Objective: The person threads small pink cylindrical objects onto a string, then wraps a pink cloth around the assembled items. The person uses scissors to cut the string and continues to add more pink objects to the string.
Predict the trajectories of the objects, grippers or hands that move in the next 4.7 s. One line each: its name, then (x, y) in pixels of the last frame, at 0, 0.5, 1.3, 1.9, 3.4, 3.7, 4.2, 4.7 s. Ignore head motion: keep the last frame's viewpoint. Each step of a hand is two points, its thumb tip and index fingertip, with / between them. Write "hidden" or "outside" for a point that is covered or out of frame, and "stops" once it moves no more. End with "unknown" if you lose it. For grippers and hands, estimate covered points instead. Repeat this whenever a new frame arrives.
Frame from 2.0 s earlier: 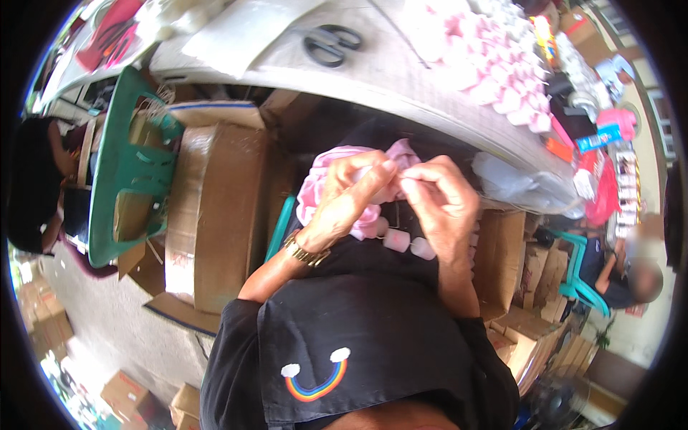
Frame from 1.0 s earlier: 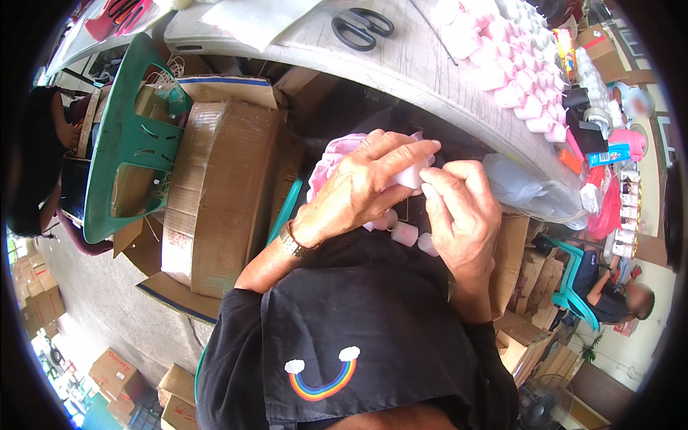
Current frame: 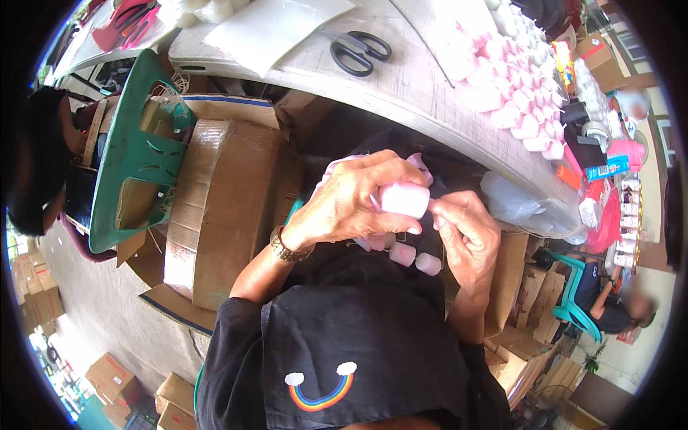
small pink cylindrical candle: (404, 200) (398, 198) (378, 236) (445, 247) stops
small pink cylindrical candle: hidden hidden hidden hidden (517, 235) (512, 233) (497, 225) (467, 192)
pink cloth: (360, 181) (360, 181) (360, 181) (360, 181) (376, 215) (371, 220) (336, 192) (343, 192)
white string with threaded pink candles: (402, 254) (400, 254) (441, 258) (406, 243) stops
left hand: (414, 235)/(419, 183) (412, 233)/(414, 146) (387, 247)/(414, 227) (333, 173)/(320, 158) (386, 197)/(375, 179) (389, 185)/(386, 191) (353, 211)/(367, 171) (367, 199)/(368, 168)
right hand: (434, 212)/(433, 201) (416, 219)/(419, 215) (621, 315)/(621, 317) (446, 247)/(447, 246) (530, 241)/(512, 225) (527, 238)/(505, 222) (514, 226)/(487, 211) (483, 205)/(454, 172)

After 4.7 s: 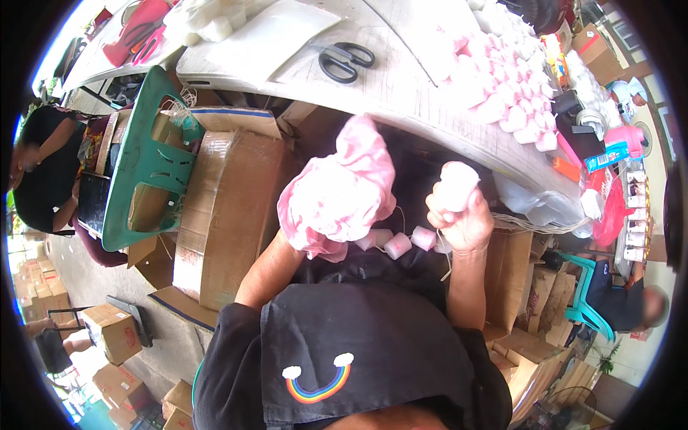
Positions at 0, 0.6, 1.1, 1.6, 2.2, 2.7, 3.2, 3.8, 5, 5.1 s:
small pink cylindrical candle: (457, 186) (412, 186) (381, 157) (376, 160) (372, 163) (374, 174) (376, 185) (375, 183) (372, 162) (380, 167)
pink cloth: (339, 193) (352, 190) (363, 189) (375, 189) (397, 176) (364, 188) (392, 188) (391, 191) (361, 190) (370, 191)
left hand: (363, 199)/(363, 171) (384, 194)/(386, 167) (316, 152)/(352, 134) (351, 142)/(375, 159) (341, 132)/(370, 131) (359, 156)/(380, 164) (358, 161)/(388, 153) (361, 155)/(381, 153) (349, 137)/(368, 152) (362, 140)/(378, 156)
right hand: (472, 196)/(444, 168) (403, 197)/(416, 170) (370, 244)/(358, 200) (368, 198)/(386, 157) (423, 163)/(416, 115) (372, 201)/(368, 166) (454, 165)/(419, 128) (435, 186)/(419, 147) (399, 204)/(397, 168) (419, 207)/(410, 163)

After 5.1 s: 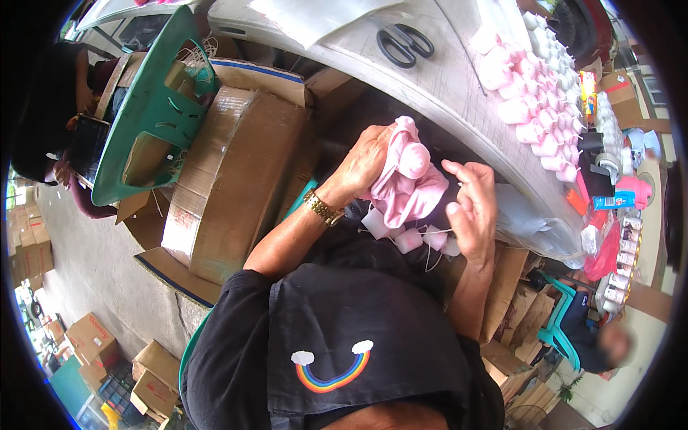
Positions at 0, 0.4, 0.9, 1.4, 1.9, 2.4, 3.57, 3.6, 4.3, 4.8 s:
small pink cylindrical candle: (414, 160) (422, 174) (432, 182) (423, 175) (422, 178) (425, 183) (405, 183) (404, 184) (406, 179) (414, 186)
pink cloth: (406, 185) (397, 182) (390, 176) stops
white string with threaded pink candles: (411, 240) (411, 240) (411, 240) (413, 240) (412, 237) (412, 234) (420, 241) (420, 242) (425, 241) (423, 249)
left hand: (403, 129)/(412, 148) (389, 159)/(386, 149) (440, 214)/(454, 161) (437, 202)/(438, 156) (433, 201)/(442, 159) (432, 203)/(444, 153) (422, 207)/(430, 161) (423, 209)/(431, 162) (423, 203)/(454, 151) (421, 213)/(457, 171)
right hand: (445, 209)/(446, 164) (442, 175)/(431, 165) (469, 170)/(438, 198) (470, 190)/(472, 160) (455, 188)/(457, 176) (451, 188)/(453, 174) (453, 194)/(458, 186) (451, 193)/(456, 186) (446, 198)/(455, 184) (442, 202)/(457, 181)

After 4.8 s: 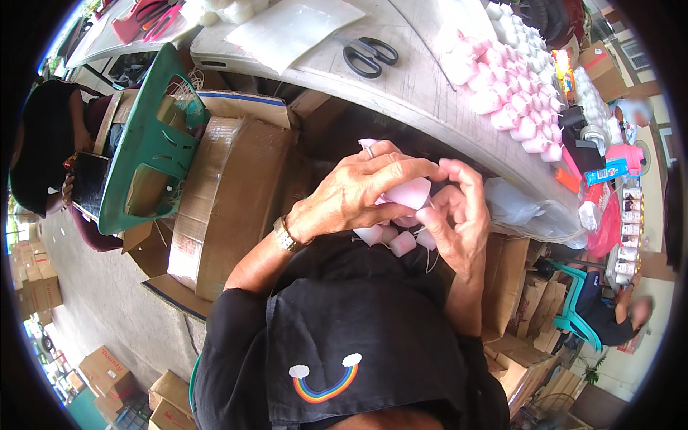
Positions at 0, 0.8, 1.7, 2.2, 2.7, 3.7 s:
small pink cylindrical candle: (409, 193) (393, 195) (413, 232) (423, 251) (379, 283) (403, 261)
white string with threaded pink candles: (404, 243) (405, 237) (420, 266) (436, 296) (442, 307) (406, 250)
left hand: (406, 212)/(431, 166) (392, 142)/(420, 167) (455, 215)/(463, 185) (448, 280)/(444, 279) (439, 312)/(441, 304) (354, 178)/(352, 163)
right hand: (423, 199)/(436, 176) (436, 175)/(439, 174) (521, 200)/(508, 190) unknown

